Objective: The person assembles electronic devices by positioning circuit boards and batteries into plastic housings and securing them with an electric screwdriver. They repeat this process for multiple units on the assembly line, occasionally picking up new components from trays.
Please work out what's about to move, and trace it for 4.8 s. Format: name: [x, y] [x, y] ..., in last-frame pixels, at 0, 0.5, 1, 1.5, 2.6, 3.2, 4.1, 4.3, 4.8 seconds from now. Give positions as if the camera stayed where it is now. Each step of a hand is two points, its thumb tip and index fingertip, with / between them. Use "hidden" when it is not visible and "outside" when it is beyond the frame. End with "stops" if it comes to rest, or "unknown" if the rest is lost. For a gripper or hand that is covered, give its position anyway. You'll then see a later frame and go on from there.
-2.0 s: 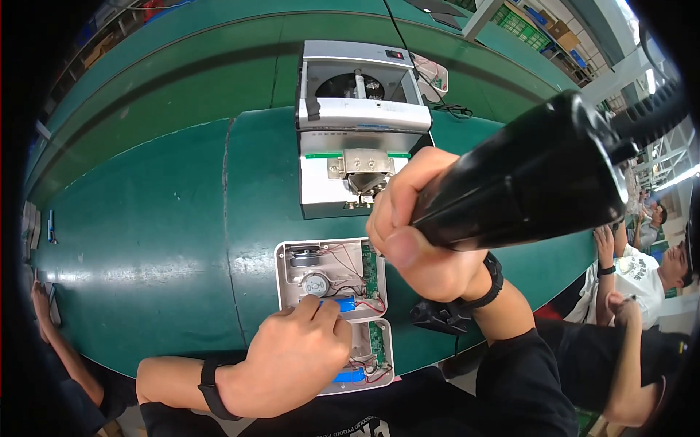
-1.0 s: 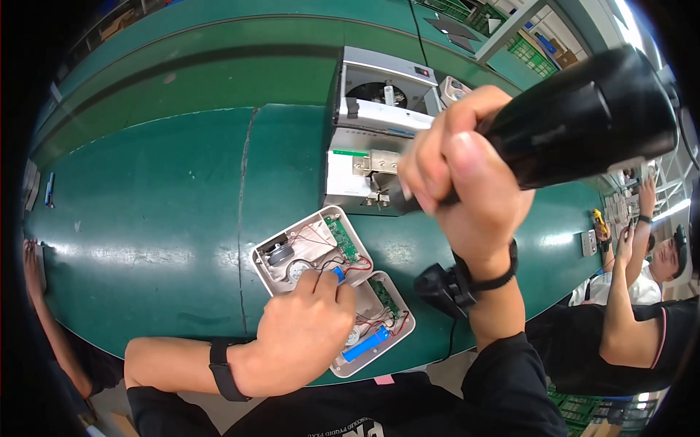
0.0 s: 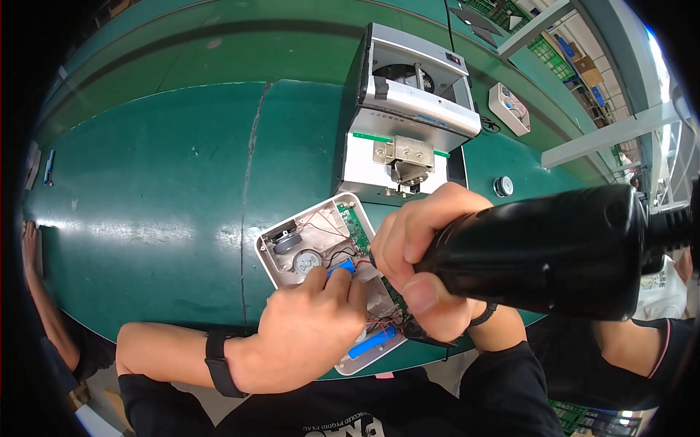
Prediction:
black electric screwdriver: [525, 251] [528, 245] [523, 244] [513, 239] [615, 264] [599, 285] [574, 295] [558, 305] [546, 307]
white plastic housing with circuit board and blue battery: [315, 243] [315, 244] [314, 242] [315, 242] [318, 251] [342, 254] [349, 261] [328, 259] [308, 259]
white plastic housing with circuit board and blue battery: [367, 326] [367, 326] [367, 326] [367, 326] [401, 309] [396, 310] [388, 303] [385, 304] [380, 305]
left hand: [334, 311]/[333, 308] [334, 312]/[335, 307] [334, 313]/[335, 308] [328, 313]/[331, 306] [367, 286]/[369, 275] [378, 294]/[384, 285] [375, 295]/[377, 292] [379, 294]/[377, 292] [383, 292]/[379, 293]
right hand: [373, 292]/[409, 244] [388, 295]/[419, 243] [375, 290]/[409, 244] [388, 293]/[418, 241] [615, 292]/[580, 250] [579, 318]/[557, 278] [486, 337]/[500, 288] [468, 345]/[489, 295] [440, 337]/[465, 297]

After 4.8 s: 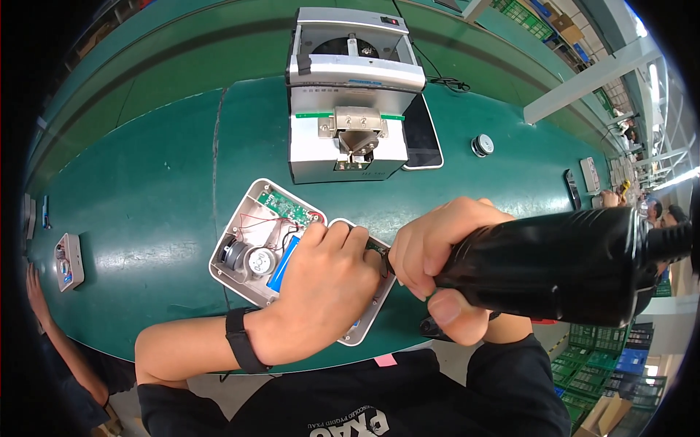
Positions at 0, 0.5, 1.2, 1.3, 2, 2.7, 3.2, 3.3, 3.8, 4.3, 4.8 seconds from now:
black electric screwdriver: [530, 265] [511, 141] [605, 90] [597, 83] [477, 106] [400, 120] [579, 132] [607, 135] [624, 129] [511, 31] [548, 36]
white plastic housing with circuit board and blue battery: [266, 243] [310, 250] [189, 69] [400, 31] stops
white plastic housing with circuit board and blue battery: [355, 284] [345, 280] [345, 280] [345, 280] [329, 276] [330, 280] [160, 170] [255, 34] stops
white plastic housing with circuit board and blue battery: [69, 262] [69, 262] [69, 262] [69, 262] [69, 262] [69, 262] [69, 262] [69, 262] [85, 250] [262, 254] [290, 255]
left hand: [362, 270]/[357, 272] [290, 276]/[286, 257] [205, 138]/[198, 128] [220, 142]/[210, 139] [293, 256]/[279, 263] [319, 288]/[301, 257] [173, 194]/[154, 149] [127, 162]/[105, 140] [129, 243]/[103, 232] [275, 263]/[254, 192] [314, 255]/[282, 192]
right hand: [403, 310]/[428, 262] [401, 227]/[426, 197] [465, 60]/[476, 68] [431, 54]/[453, 59] [311, 196]/[348, 164] [290, 217]/[308, 179] [600, 140]/[526, 119] [617, 156]/[543, 127] [601, 131]/[534, 111] [394, 41]/[414, 38] [389, 45]/[409, 48]

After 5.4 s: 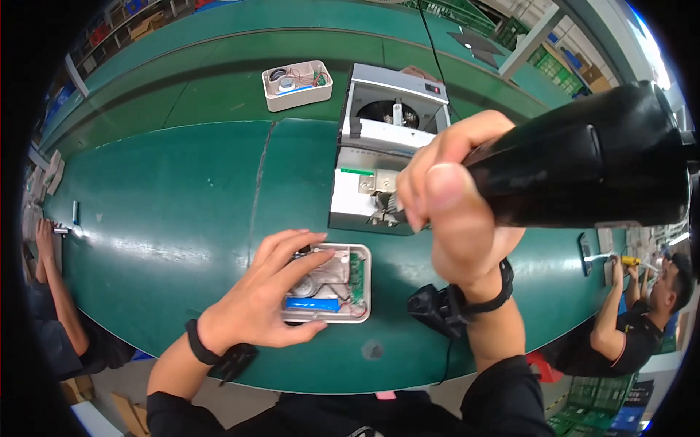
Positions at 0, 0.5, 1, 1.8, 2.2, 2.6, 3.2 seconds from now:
black electric screwdriver: [552, 166] [480, 179] [451, 180] [529, 191] [466, 297] [455, 282] [607, 215]
white plastic housing with circuit board and blue battery: [323, 283] [320, 284] [312, 284] [313, 282] [306, 281] [306, 279] [296, 261]
left hand: [318, 325]/[330, 255] [318, 325]/[328, 254] [318, 326]/[329, 251] [321, 322]/[330, 253] [320, 322]/[330, 254] [319, 323]/[329, 252] [262, 301]/[281, 227]
right hand: [433, 198]/[451, 188] [352, 219]/[381, 209] [358, 213]/[379, 200] [481, 182]/[465, 168] [406, 344]/[415, 285] [371, 343]/[391, 283] [605, 200]/[591, 199]

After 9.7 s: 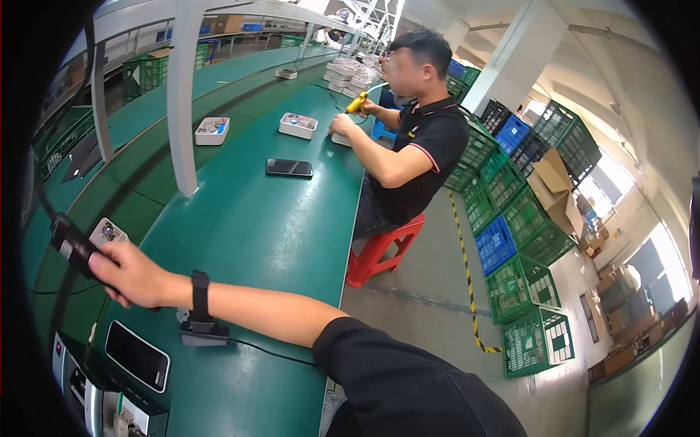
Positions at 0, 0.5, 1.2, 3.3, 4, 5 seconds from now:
black electric screwdriver: [87, 257] [102, 226] hidden [110, 426] [85, 360] outside
right hand: [94, 262]/[102, 275] [97, 262]/[98, 231] unknown

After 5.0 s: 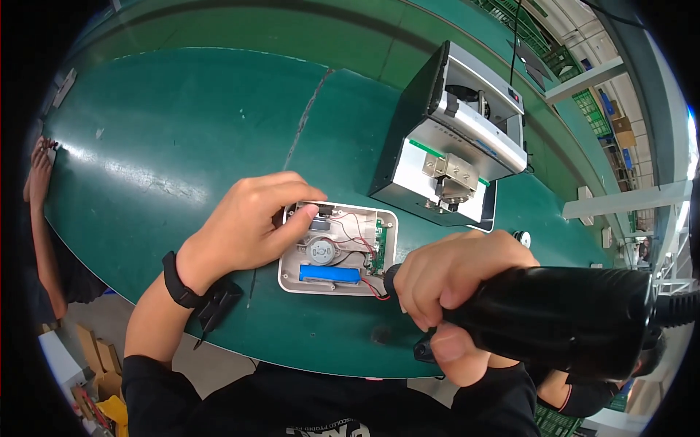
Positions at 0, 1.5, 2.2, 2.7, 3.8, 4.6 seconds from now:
black electric screwdriver: [536, 317] [377, 223] [379, 185] stops
white plastic housing with circuit board and blue battery: [338, 250] [262, 256] [646, 154] stops
left hand: [308, 207]/[317, 202] [262, 187]/[267, 146] [234, 130]/[232, 97] [266, 194]/[264, 189] [287, 222]/[287, 215] [296, 253]/[297, 235]
right hand: [415, 350]/[456, 294] [383, 276]/[405, 237] [342, 343]/[356, 342] [281, 237]/[289, 228] [274, 246]/[292, 232] [277, 246]/[290, 235]

